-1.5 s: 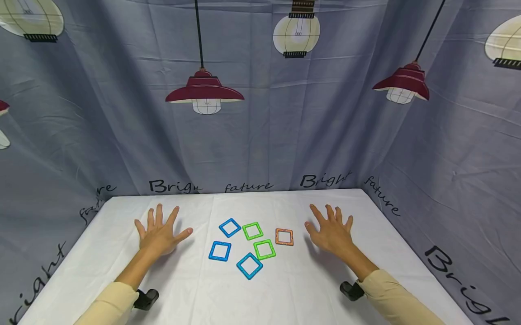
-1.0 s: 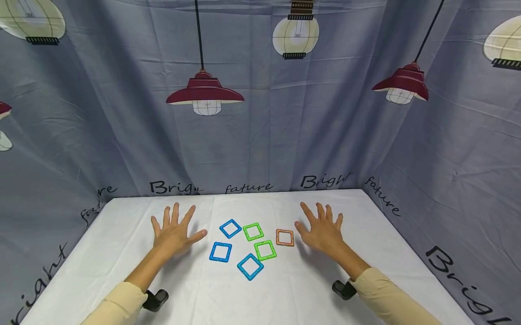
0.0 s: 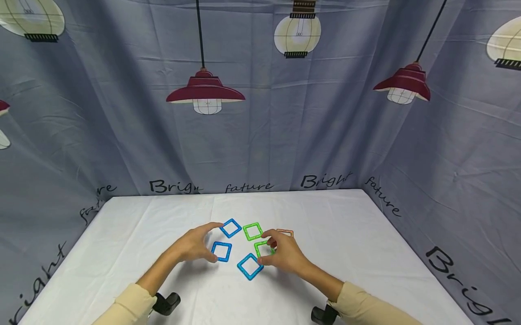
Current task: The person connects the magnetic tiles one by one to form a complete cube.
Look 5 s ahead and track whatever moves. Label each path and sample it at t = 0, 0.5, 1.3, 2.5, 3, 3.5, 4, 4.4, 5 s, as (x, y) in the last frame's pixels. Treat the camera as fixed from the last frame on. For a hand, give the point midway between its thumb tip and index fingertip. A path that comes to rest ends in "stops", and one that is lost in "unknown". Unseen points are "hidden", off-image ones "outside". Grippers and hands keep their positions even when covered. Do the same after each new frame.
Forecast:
blue square magnetic tile: (221, 251) (221, 252) (223, 257) (226, 261) (223, 259) (219, 254) stops
blue square magnetic tile: (250, 265) (250, 266) (247, 266) (244, 267) (242, 266) (236, 260) (232, 257) stops
left hand: (227, 244) (224, 249) (227, 259) (231, 264) (227, 251) (222, 244) (223, 240) stops
right hand: (266, 250) (258, 267) (255, 269) (251, 269) (251, 268) (247, 261) (243, 258) stops

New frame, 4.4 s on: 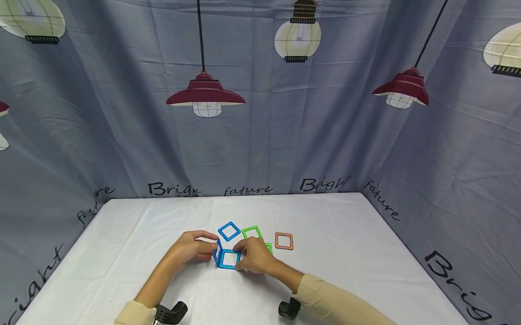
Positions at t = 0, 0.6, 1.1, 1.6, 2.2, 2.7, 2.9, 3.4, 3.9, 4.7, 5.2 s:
right hand: (240, 260) (238, 260) (238, 260) (238, 260) (238, 229) (235, 227) (236, 229) (237, 231) (236, 233) (239, 240) (242, 234)

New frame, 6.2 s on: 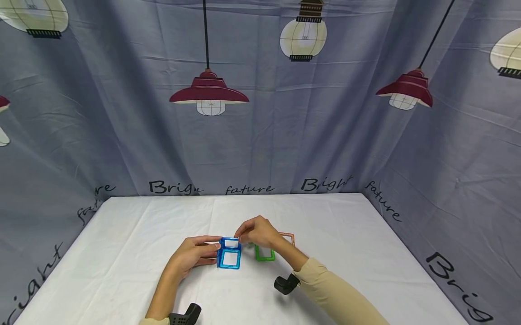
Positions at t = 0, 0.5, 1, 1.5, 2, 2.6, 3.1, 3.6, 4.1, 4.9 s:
green square magnetic tile: (265, 252) (265, 252) (265, 252) (264, 253) (254, 259) (250, 259) (250, 260) (249, 257) (244, 254) (242, 253)
right hand: (244, 240) (259, 238) (272, 248) (272, 254) (261, 261) (258, 261) (263, 263) (260, 257) (250, 251) (244, 251)

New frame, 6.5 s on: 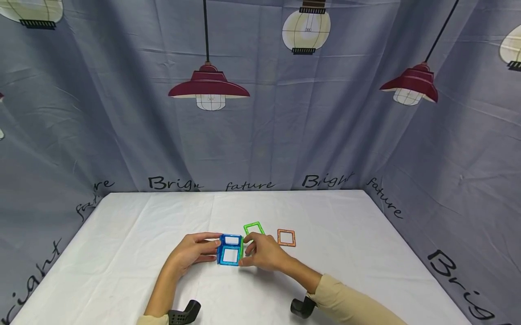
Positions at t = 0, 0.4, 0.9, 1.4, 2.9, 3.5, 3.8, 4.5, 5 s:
blue square magnetic tile: (220, 249) (221, 249) (222, 251) (231, 251) stops
blue square magnetic tile: (232, 240) (231, 240) (226, 239) (223, 243) stops
green square magnetic tile: (242, 250) (243, 248) (240, 240) (234, 235) stops
green square magnetic tile: (254, 230) (254, 230) (254, 230) (254, 230) (254, 230) (254, 231) (254, 237) (251, 248) (251, 249)
right hand: (248, 255) (250, 253) (252, 250) (250, 239) (262, 226) (264, 232) (265, 239) (262, 250) (262, 250)

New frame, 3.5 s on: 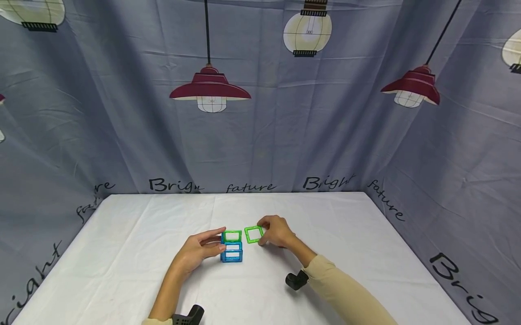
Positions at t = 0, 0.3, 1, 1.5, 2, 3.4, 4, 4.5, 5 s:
green square magnetic tile: (255, 234) (255, 240) (252, 251) (252, 251) (252, 250) (244, 245) stops
right hand: (265, 234) (265, 241) (263, 253) (263, 253) (265, 252) (249, 242) stops

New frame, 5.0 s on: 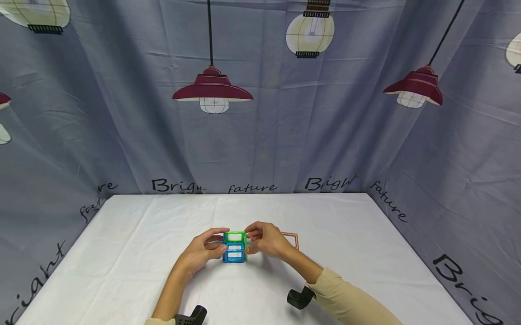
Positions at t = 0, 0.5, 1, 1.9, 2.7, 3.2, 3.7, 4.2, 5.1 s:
orange square magnetic tile: (290, 241) (290, 241) (290, 241) (288, 241) (253, 232) (235, 236) stops
right hand: (251, 243) (268, 234) (293, 232) (295, 244) (259, 235) (242, 240) (240, 242) (242, 242) (253, 240)

